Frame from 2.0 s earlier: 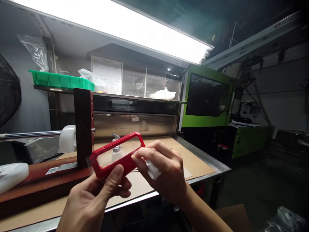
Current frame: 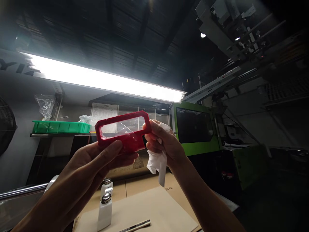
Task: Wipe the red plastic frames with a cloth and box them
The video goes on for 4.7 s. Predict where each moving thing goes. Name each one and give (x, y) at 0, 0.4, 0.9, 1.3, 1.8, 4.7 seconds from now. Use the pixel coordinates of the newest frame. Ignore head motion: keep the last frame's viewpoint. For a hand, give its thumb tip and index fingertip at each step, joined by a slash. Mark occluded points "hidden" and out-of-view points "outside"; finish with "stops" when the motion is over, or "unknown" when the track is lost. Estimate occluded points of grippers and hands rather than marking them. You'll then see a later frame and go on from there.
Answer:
red plastic frame: (124, 133) (126, 130) (127, 120) (122, 120) (120, 123) outside
white cloth: (157, 162) (153, 165) (148, 163) (143, 163) (143, 164) outside
clear protective film strip: (124, 127) (126, 124) (125, 114) (120, 113) (117, 116) outside
left hand: (123, 144)/(128, 141) (126, 138)/(133, 133) (129, 128)/(137, 124) (124, 126)/(133, 121) (120, 131)/(122, 122) unknown
right hand: (150, 121)/(146, 131) (141, 127)/(151, 140) (131, 128)/(136, 128) (126, 127)/(132, 131) (127, 130)/(135, 135) outside

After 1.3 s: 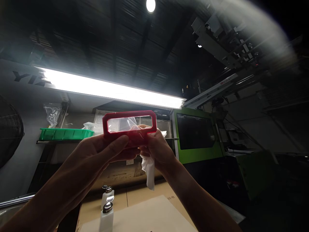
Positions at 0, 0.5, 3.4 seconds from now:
red plastic frame: (130, 130) (127, 132) outside
white cloth: (148, 169) (148, 170) outside
clear protective film strip: (128, 124) (125, 126) outside
left hand: (133, 136)/(139, 130) (128, 140)/(129, 131) unknown
right hand: (133, 136)/(138, 139) (133, 139)/(140, 143) outside

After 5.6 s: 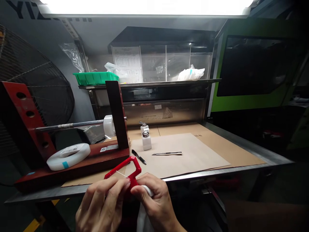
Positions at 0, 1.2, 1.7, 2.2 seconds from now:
red plastic frame: (124, 175) hidden (130, 216) hidden
white cloth: (144, 213) hidden (151, 222) (138, 228)

